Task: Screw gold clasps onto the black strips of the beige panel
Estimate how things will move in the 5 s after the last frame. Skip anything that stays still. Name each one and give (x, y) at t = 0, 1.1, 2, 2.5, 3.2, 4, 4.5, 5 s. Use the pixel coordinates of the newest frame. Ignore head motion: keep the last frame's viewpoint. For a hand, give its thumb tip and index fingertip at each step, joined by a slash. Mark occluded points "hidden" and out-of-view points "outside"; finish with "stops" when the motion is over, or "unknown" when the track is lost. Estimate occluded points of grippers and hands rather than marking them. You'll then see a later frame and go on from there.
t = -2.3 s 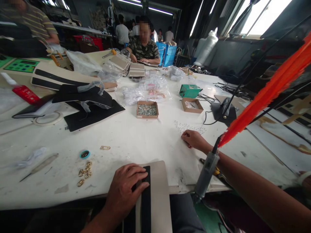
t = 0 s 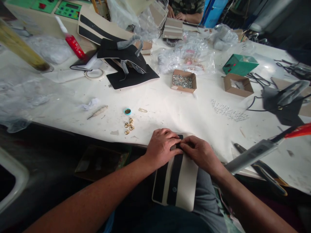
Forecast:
grey electric screwdriver: (250, 156) (246, 156) (233, 131) (230, 131) (226, 132) hidden hidden (242, 156)
left hand: (183, 151)/(182, 141) (183, 152)/(183, 143) (184, 151)/(181, 143) (184, 151)/(183, 143) (184, 150)/(181, 142) (176, 154)/(173, 147) unknown
right hand: (181, 144)/(182, 146) (238, 155)/(239, 152) (199, 128)/(199, 133) unknown

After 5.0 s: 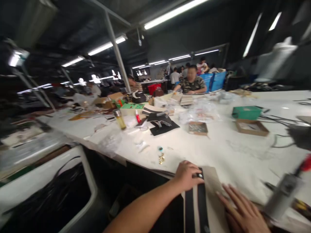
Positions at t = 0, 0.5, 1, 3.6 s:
beige panel with black strips and handle: (202, 204) (207, 208) (208, 180) (214, 200)
left hand: (208, 185)/(205, 174) (206, 175)/(206, 171) (197, 168)/(203, 169) (189, 177)/(195, 177)
right hand: (227, 207)/(216, 195) (225, 205)/(209, 194) (218, 163)/(216, 168) (238, 203)/(225, 202)

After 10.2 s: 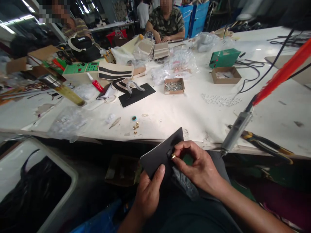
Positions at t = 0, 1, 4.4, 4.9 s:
beige panel with black strips and handle: (165, 162) (171, 159) (185, 155) (185, 146)
left hand: (162, 166)/(162, 158) (177, 177)/(173, 156) (181, 124)/(176, 125) unknown

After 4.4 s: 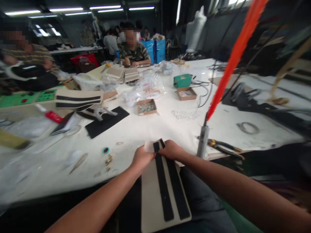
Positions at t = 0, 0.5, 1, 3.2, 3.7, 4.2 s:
beige panel with black strips and handle: (164, 186) (162, 176) (159, 165) (157, 187) stops

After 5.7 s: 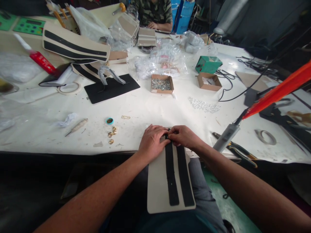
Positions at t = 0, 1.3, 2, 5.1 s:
beige panel with black strips and handle: (170, 173) (172, 143) (171, 171) hidden
grey electric screwdriver: (225, 138) (227, 136) (204, 116) (230, 140)
left hand: (169, 141)/(169, 134) (166, 132)/(167, 128) (170, 142)/(171, 136) unknown
right hand: (170, 138)/(170, 138) (219, 141)/(229, 134) (179, 118)/(181, 123) unknown

